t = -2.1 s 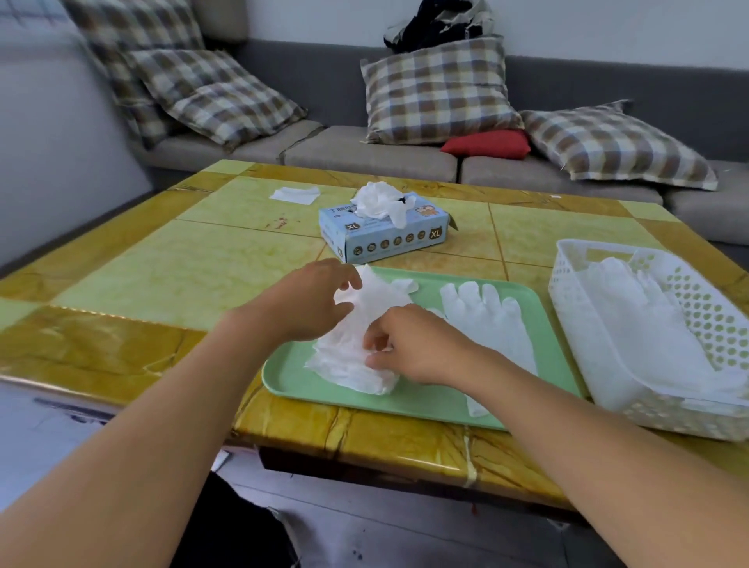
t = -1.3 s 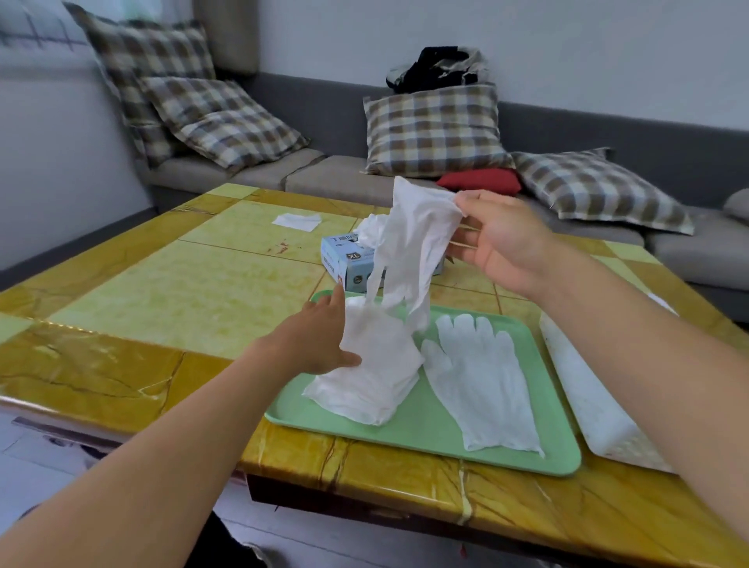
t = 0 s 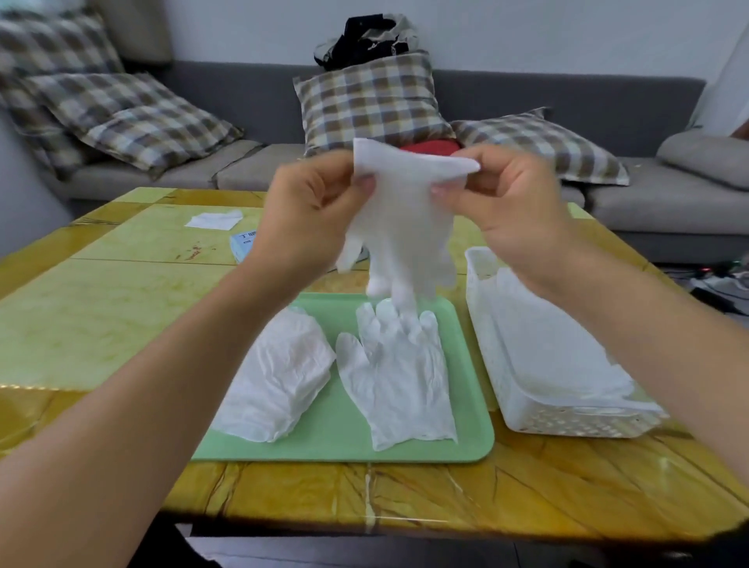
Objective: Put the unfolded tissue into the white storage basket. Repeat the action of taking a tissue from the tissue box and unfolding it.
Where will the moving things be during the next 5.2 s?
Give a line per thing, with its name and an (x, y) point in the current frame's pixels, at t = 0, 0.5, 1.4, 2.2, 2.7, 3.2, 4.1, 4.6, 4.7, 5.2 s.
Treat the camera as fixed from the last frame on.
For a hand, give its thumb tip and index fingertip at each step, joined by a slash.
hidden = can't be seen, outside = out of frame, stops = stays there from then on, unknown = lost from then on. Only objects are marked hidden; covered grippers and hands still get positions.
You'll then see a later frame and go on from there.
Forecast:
white disposable glove: (404, 217) (398, 339) (396, 360) (436, 304) (598, 238) (639, 266) (592, 323) (594, 355) (598, 352) (567, 341)
white disposable glove: (398, 377) (398, 377) hidden (424, 328) (551, 270) (601, 289) (574, 335) hidden hidden hidden
left hand: (365, 181)/(386, 173) (378, 381)/(391, 384) (367, 426)/(389, 403) (422, 247)/(433, 243) (518, 133)/(534, 167) (592, 164)/(591, 181) (540, 380)/(553, 378) (546, 369)/(566, 393) (544, 368)/(562, 390) (547, 368)/(518, 330)
right hand: (433, 193)/(432, 175) (433, 381)/(430, 378) (432, 416)/(438, 412) (413, 258)/(396, 259) (583, 141)/(551, 150) (645, 156)/(621, 162) (611, 370)/(588, 368) (525, 346)/(507, 279) (516, 317)/(507, 267) (543, 385)/(515, 294)

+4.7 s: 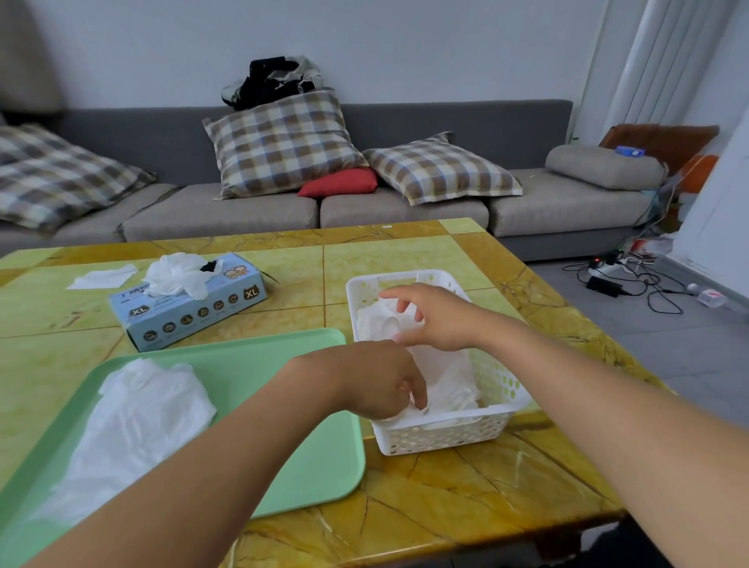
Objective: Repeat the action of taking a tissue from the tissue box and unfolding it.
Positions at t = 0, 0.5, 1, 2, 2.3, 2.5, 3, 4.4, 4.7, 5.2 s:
white disposable glove: (435, 369) (417, 361) (425, 357) (425, 361) (419, 358) (422, 361) (419, 356) (348, 362) stops
white disposable glove: hidden hidden hidden hidden hidden hidden hidden (146, 425) (226, 344) (243, 376)
left hand: (405, 389)/(426, 407) (414, 387)/(390, 354) (435, 402)/(386, 349) (423, 382)/(394, 307) (421, 386)/(387, 308) (424, 391)/(411, 319) (427, 384)/(389, 348) (126, 467)/(110, 361) (153, 447)/(150, 353) (218, 370)/(225, 345)
right hand: (387, 342)/(379, 295) (418, 403)/(394, 318) (443, 419)/(415, 352) (447, 410)/(400, 327) (439, 410)/(413, 317) (440, 410)/(408, 312) (441, 417)/(405, 321) (174, 411)/(170, 417) (230, 298)/(212, 312) (253, 292)/(223, 330)

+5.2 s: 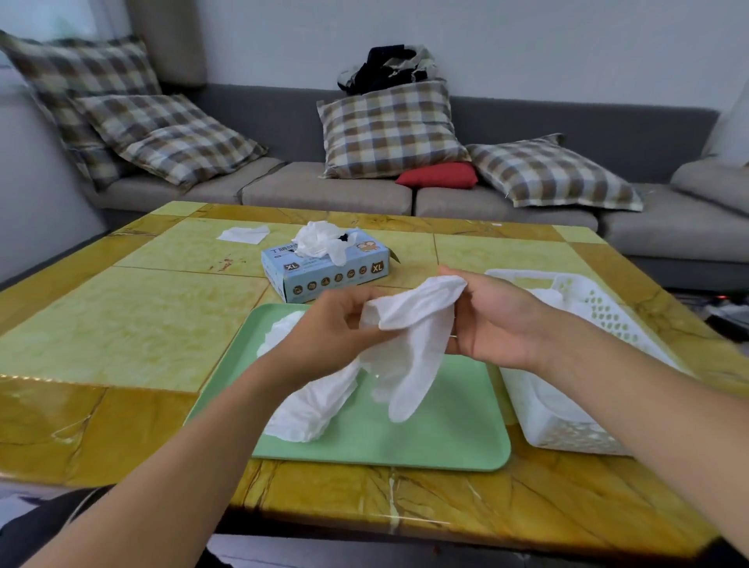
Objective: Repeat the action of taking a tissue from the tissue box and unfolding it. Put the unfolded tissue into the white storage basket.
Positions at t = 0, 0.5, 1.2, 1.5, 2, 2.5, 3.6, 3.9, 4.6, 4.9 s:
white disposable glove: (412, 340) (424, 362) (430, 300) (438, 301) (428, 377) (426, 390) (427, 412) stops
white disposable glove: hidden hidden hidden hidden hidden hidden (329, 315) (406, 248) (439, 344) (434, 319)
left hand: (406, 329)/(407, 308) (408, 285)/(403, 333) (405, 255)/(420, 260) (419, 309)/(416, 307) (397, 436)/(415, 416) (404, 454)/(414, 445) (278, 340)/(288, 296) (325, 376)/(319, 318) (426, 306)/(426, 291) (423, 258)/(435, 283)
right hand: (436, 265)/(407, 294) (431, 305)/(415, 317) (445, 248)/(435, 270) (434, 322)/(451, 332) (446, 458)/(438, 441) (403, 427)/(418, 366) (358, 288)/(347, 298) (416, 237)/(395, 231) (438, 288)/(405, 297) (433, 327)/(418, 290)

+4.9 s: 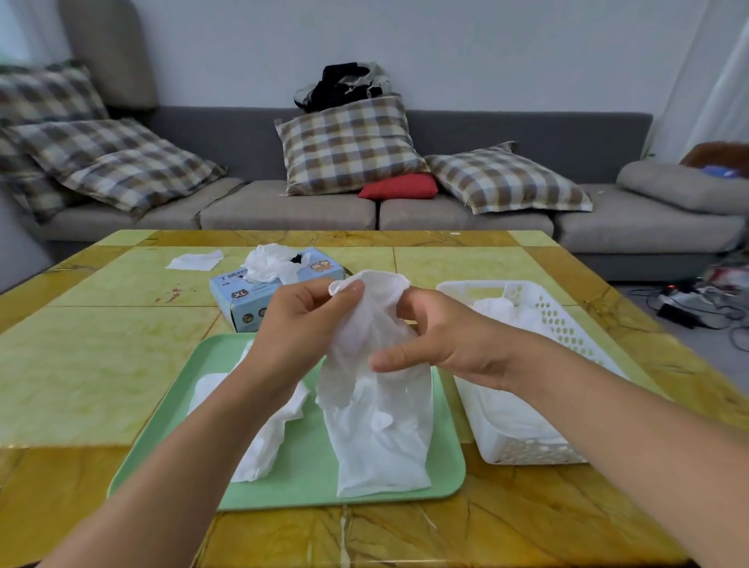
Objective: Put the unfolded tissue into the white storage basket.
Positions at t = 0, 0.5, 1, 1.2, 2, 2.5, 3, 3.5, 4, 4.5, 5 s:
white disposable glove: (380, 451) (380, 451) (380, 451) (380, 451) hidden hidden (374, 418) (348, 388) (544, 284) (579, 187) (530, 351)
white disposable glove: (372, 345) (368, 355) (368, 344) (373, 273) (382, 407) (376, 402) (370, 415) (345, 378) (554, 272) (588, 178) (531, 345)
left hand: (357, 282)/(371, 307) (351, 304)/(362, 304) (354, 280)/(363, 286) (352, 277)/(358, 271) (368, 473)/(380, 458) (367, 488)/(360, 465) (368, 486)/(369, 413) (348, 301)/(351, 309) (509, 157)/(524, 192) (569, 113)/(572, 132) (512, 388)/(510, 385)
right hand: (368, 355)/(357, 316) (380, 299)/(366, 301) (386, 277)/(378, 274) (390, 272)/(383, 273) (424, 449)/(417, 456) (406, 484)/(400, 464) (393, 422)/(397, 425) (364, 330)/(349, 335) (569, 177)/(542, 195) (624, 123)/(609, 122) (565, 388)/(564, 382)

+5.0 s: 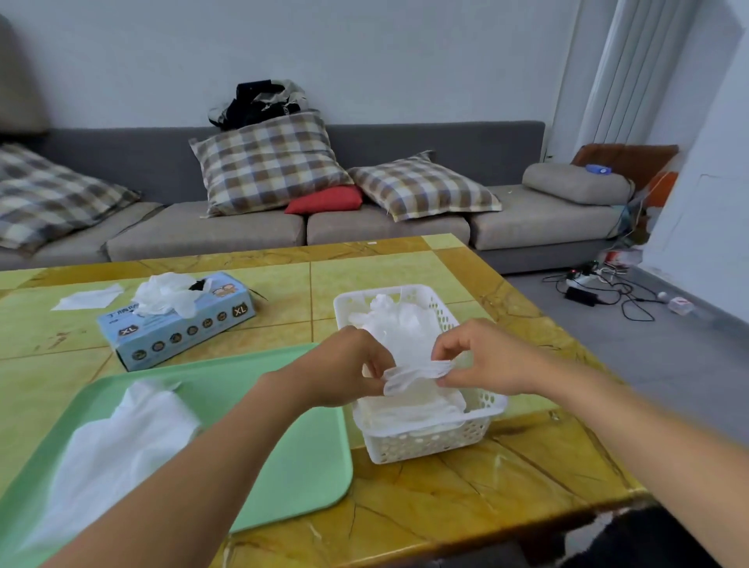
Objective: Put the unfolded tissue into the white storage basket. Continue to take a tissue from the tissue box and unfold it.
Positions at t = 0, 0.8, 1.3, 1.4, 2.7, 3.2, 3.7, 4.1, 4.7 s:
white disposable glove: (404, 351) (404, 372) hidden hidden hidden hidden hidden hidden hidden
white disposable glove: (404, 345) (401, 363) (396, 371) (399, 370) (362, 375) stops
white disposable glove: hidden hidden hidden hidden (121, 461) (121, 461) (118, 455) (121, 424) (212, 398)
left hand: (392, 388)/(392, 386) (393, 375)/(371, 347) (387, 345)/(377, 319) (385, 343)/(381, 312) (124, 428)/(130, 394) (92, 415)/(105, 382) (65, 450)/(80, 439) (88, 490)/(77, 391) (112, 455)/(99, 386)
right hand: (438, 381)/(435, 376) (409, 394)/(391, 334) (421, 402)/(398, 349) (428, 411)/(400, 343) (170, 415)/(166, 429) (172, 408)/(165, 424) (133, 512)/(139, 487) (159, 383)/(170, 368) (217, 348)/(197, 317)

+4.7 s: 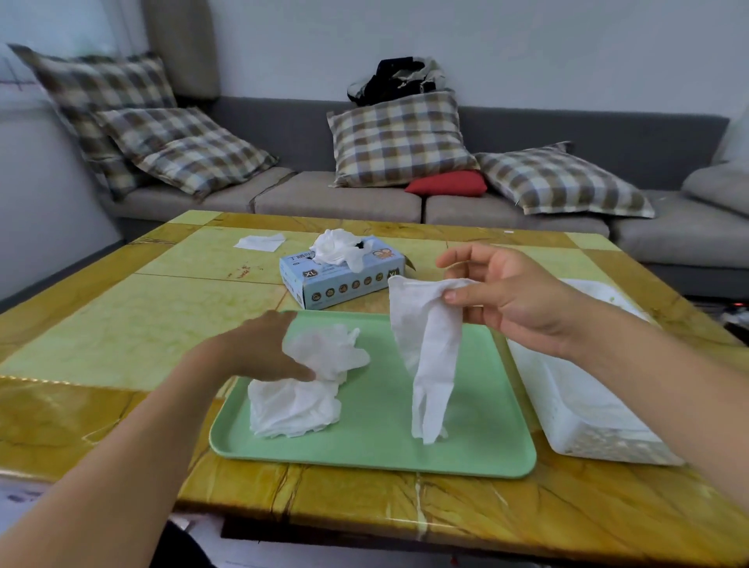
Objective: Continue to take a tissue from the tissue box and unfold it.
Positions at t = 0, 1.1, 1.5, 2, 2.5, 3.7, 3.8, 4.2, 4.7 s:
white disposable glove: (428, 345) (443, 304) (433, 384) (427, 392) (420, 380) (437, 411) stops
white disposable glove: (302, 381) (302, 381) (302, 381) (302, 381) (302, 381) (330, 276) (369, 277) (469, 331) (456, 358)
left hand: (315, 374)/(298, 315) (400, 338)/(411, 333) (388, 418)/(411, 426) (412, 428)/(411, 401) (381, 366)/(379, 349) (327, 390)/(335, 331) (314, 376)/(328, 356) (427, 329)/(405, 273) (403, 284)/(412, 292)
right hand: (444, 301)/(434, 268) (462, 350)/(449, 340) (480, 417)/(462, 430) (418, 366)/(424, 350) (421, 409)/(414, 376) (407, 211)/(381, 217) (437, 217)/(403, 220) (473, 284)/(434, 294) (449, 297)/(442, 298)

